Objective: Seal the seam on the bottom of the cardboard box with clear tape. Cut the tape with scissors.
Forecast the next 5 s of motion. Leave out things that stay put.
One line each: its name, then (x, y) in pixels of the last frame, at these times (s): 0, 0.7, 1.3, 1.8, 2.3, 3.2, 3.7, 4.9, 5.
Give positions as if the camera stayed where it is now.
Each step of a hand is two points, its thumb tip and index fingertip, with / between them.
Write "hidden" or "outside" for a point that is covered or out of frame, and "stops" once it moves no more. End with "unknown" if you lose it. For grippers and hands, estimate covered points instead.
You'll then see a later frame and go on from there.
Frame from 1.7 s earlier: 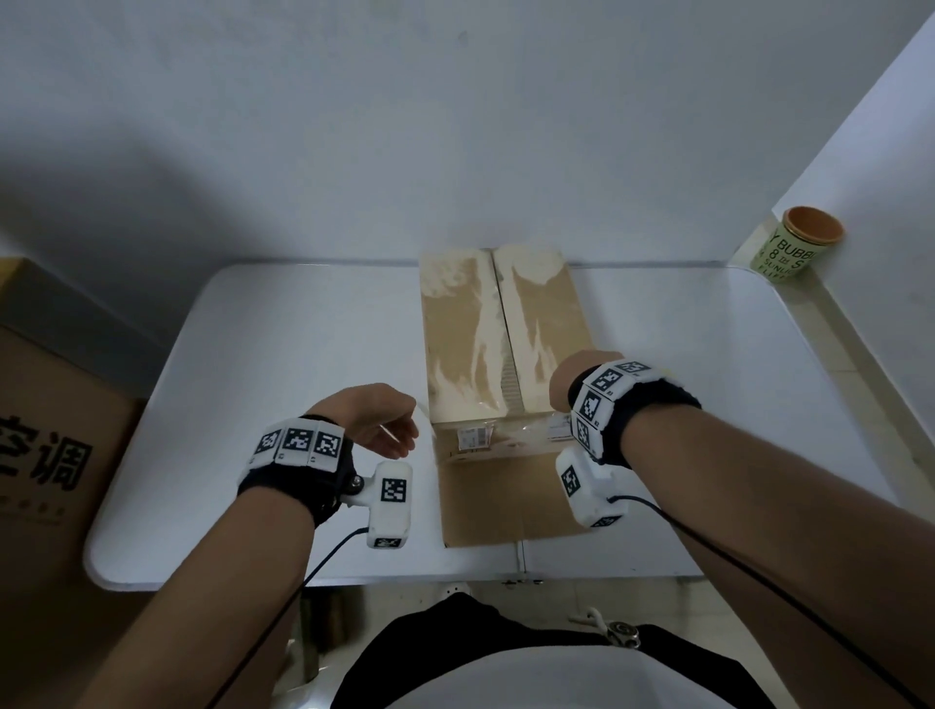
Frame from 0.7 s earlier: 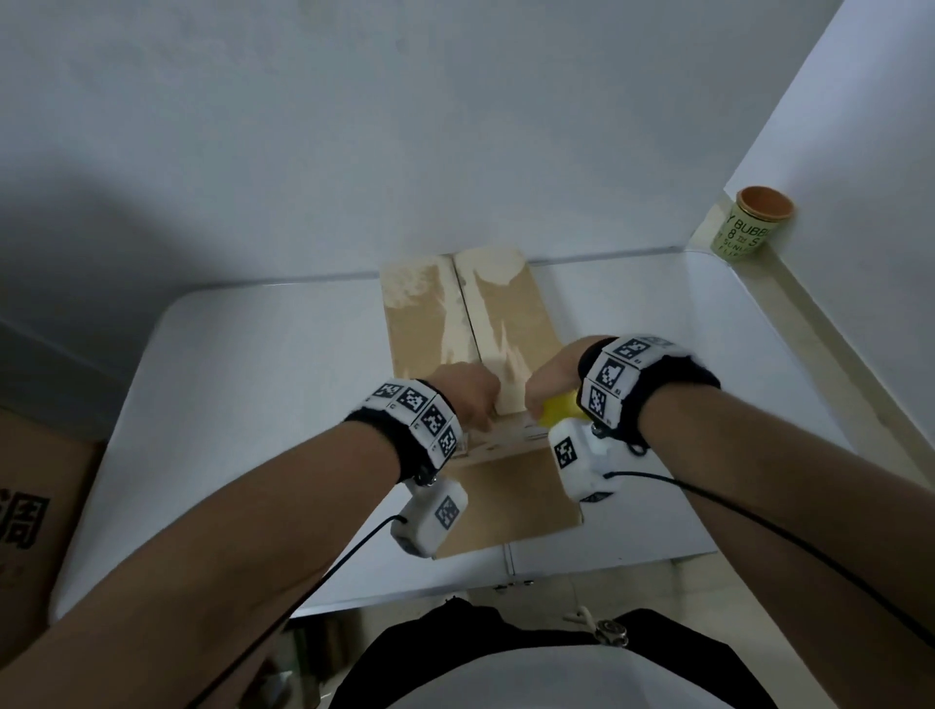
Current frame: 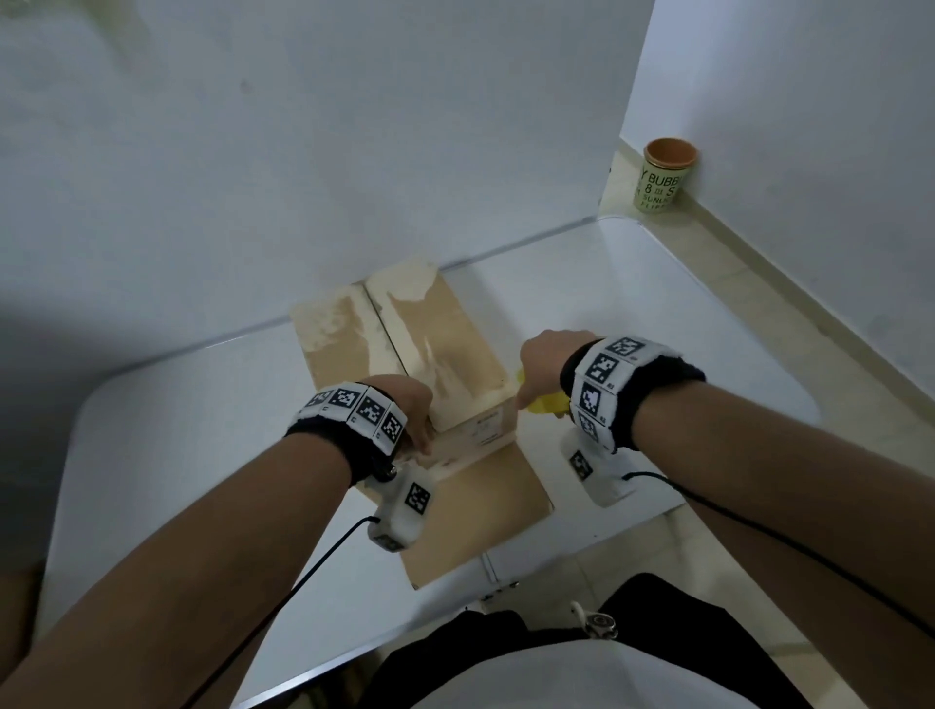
yellowish roll of clear tape: (548, 395) (581, 364) (569, 369) (543, 361) (543, 377) (553, 367) (561, 351) (571, 348) (574, 348)
black-handled scissors: hidden hidden hidden hidden hidden hidden (592, 399) (602, 417) (600, 421)
left hand: (432, 451)/(403, 442) (431, 454)/(406, 443) (429, 454)/(405, 445) (439, 444)/(404, 442) (525, 394)/(503, 373) (528, 391)/(500, 373) (551, 378)/(547, 372) (563, 365)/(556, 368) (564, 365)/(561, 366)
right hand: (514, 395)/(551, 389) (542, 389)/(568, 377) (539, 379)/(561, 376) (527, 364)/(539, 371) (535, 379)/(554, 384) (552, 371)/(554, 358) (561, 357)/(553, 351) (608, 421)/(613, 415) (613, 443)/(607, 438)

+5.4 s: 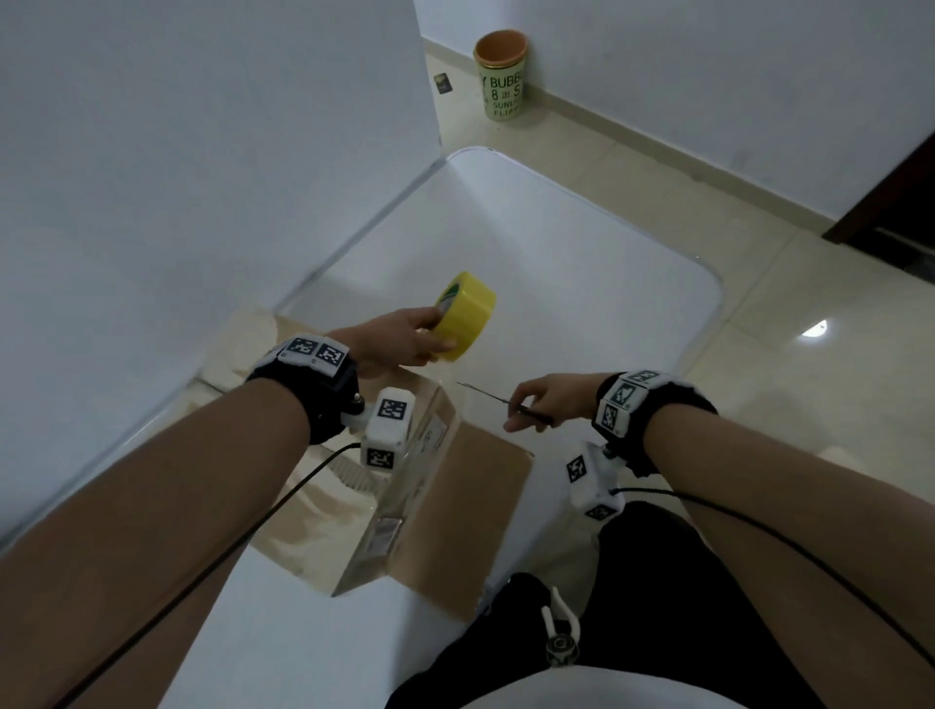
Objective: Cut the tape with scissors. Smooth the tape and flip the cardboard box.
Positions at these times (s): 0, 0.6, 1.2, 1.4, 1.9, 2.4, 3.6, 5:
yellowish roll of clear tape: (462, 316) (461, 311) (457, 307) (445, 298) (434, 297) (452, 289) (576, 321) (576, 321)
black-handled scissors: (511, 405) (481, 386) (486, 380) (499, 382) (497, 357) stops
left hand: (455, 348)/(462, 329) (455, 338)/(462, 327) (453, 333)/(458, 320) (447, 322)/(450, 314) (430, 317)/(434, 303) (444, 313)/(443, 293) (395, 478)/(363, 481) (368, 507)/(333, 514)
right hand: (501, 424)/(510, 418) (467, 403)/(474, 401) (471, 402)/(490, 398) (483, 402)/(500, 396) (505, 350)/(506, 348) (455, 303)/(450, 276) (421, 362)/(410, 364) (377, 432)/(398, 444)

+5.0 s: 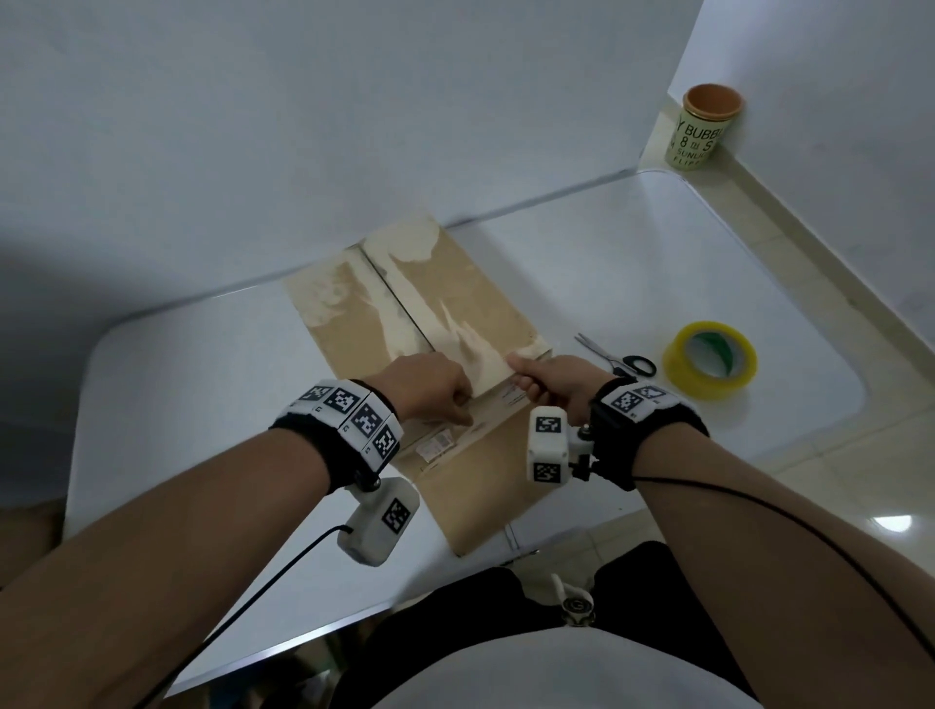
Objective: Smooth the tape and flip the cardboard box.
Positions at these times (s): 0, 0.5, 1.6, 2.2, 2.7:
left hand: (470, 415)/(443, 404) (479, 414)/(441, 408) (537, 373)/(544, 320) (536, 372)/(541, 318) (537, 369)/(541, 308)
right hand: (506, 357)/(523, 375) (563, 326)/(559, 361) (545, 344)/(538, 347) (548, 334)/(549, 350) (539, 329)/(527, 342)

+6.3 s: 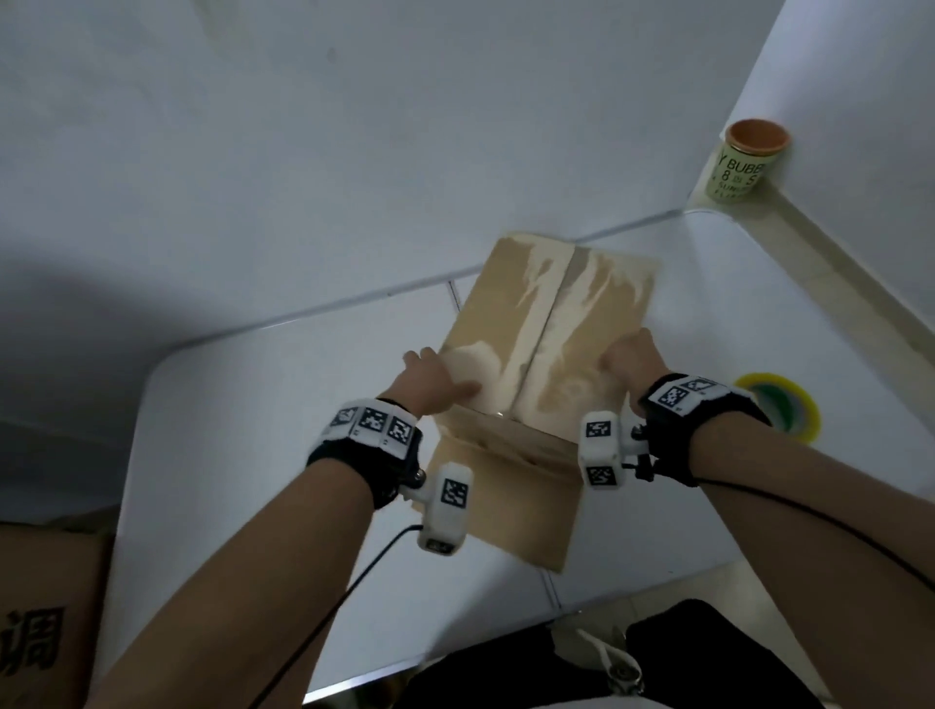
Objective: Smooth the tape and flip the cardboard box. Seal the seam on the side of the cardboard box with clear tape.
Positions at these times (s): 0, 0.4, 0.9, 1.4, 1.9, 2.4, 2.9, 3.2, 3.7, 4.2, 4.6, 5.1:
yellowish roll of clear tape: (777, 408) (777, 408) (776, 408) (760, 338) (660, 304) (578, 294) (565, 289) (566, 295) (566, 294) (566, 305) (591, 322) (571, 317)
left hand: (477, 382)/(431, 358) (551, 330)/(546, 287) (648, 337)/(649, 303) (666, 289)/(682, 265) (570, 266)/(614, 247) (511, 283)/(554, 259) (513, 280)/(526, 271) (511, 284)/(520, 284) (509, 291)/(514, 286) (499, 305)/(503, 300) (494, 308)/(504, 302) (517, 317)/(522, 316)
right hand: (602, 360)/(600, 359) (694, 371)/(695, 365) (748, 441)/(746, 439) (745, 348)/(750, 359) (646, 309)/(683, 326) (580, 302)/(594, 304) (576, 287)/(569, 288) (590, 277)/(578, 271) (574, 257)/(572, 272) (566, 262)/(585, 296) (577, 286)/(605, 317) (561, 280)/(593, 308)

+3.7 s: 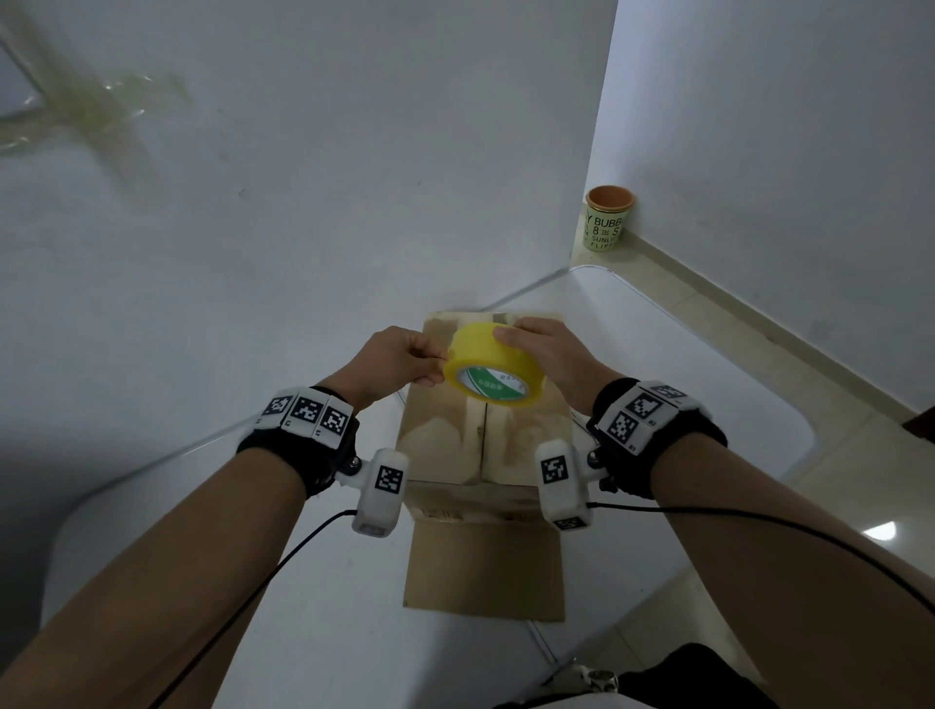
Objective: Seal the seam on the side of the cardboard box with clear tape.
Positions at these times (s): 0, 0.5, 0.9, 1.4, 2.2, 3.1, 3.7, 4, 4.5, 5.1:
yellowish roll of clear tape: (494, 364) (496, 373) (519, 383) (503, 382) (500, 402) (496, 398) (496, 401) (496, 404) (485, 409) (463, 378)
left hand: (444, 368)/(448, 363) (438, 382)/(440, 377) (434, 385)/(441, 378) (455, 389)/(460, 387) (444, 409)/(448, 407) (451, 403)/(452, 400) (440, 399)/(439, 399) (441, 406)/(438, 404) (419, 384)/(434, 358) (437, 354)/(449, 315)
right hand: (493, 331)/(494, 344) (487, 337)/(509, 361) (501, 354)/(529, 375) (487, 352)/(518, 370) (488, 365)/(515, 385) (491, 360)/(508, 387) (486, 365)/(505, 384) (487, 369)/(509, 389) (501, 379)/(497, 389) (470, 348)/(456, 361)

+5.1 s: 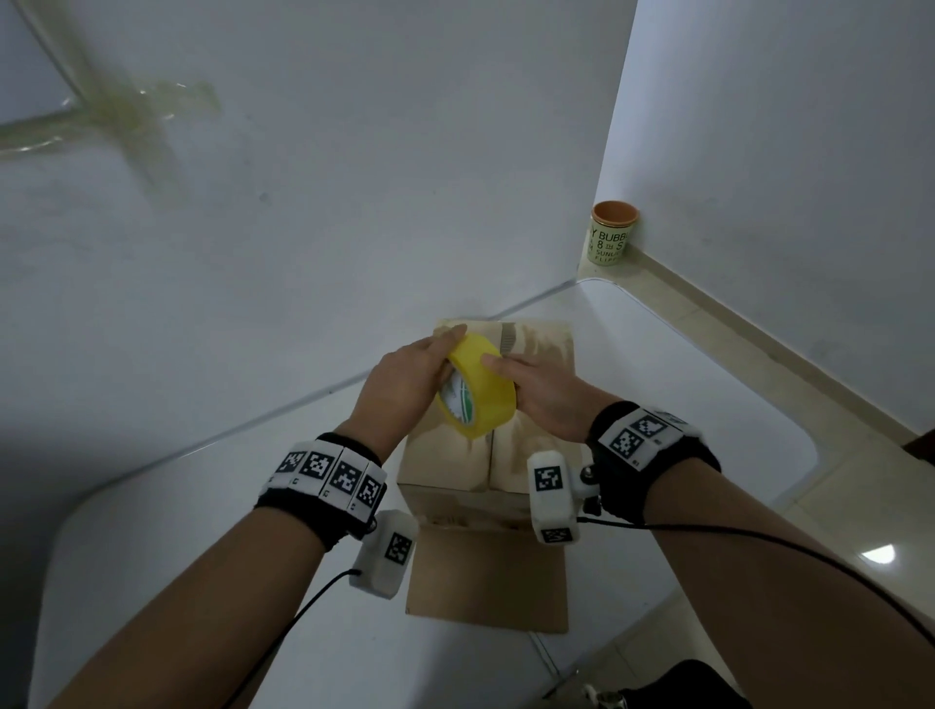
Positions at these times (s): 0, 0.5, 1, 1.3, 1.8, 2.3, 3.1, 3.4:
left hand: (450, 360)/(462, 322) (463, 369)/(473, 336) (462, 375)/(478, 339) (466, 372)/(481, 332) (464, 372)/(481, 336) (456, 376)/(469, 341) (462, 374)/(468, 363) (432, 393)/(451, 388)
right hand: (484, 355)/(468, 367) (485, 378)/(469, 376) (480, 386)/(466, 377) (482, 384)/(463, 372) (498, 408)/(470, 385) (486, 378)/(463, 369) (472, 400)/(467, 376) (471, 410)/(475, 391)

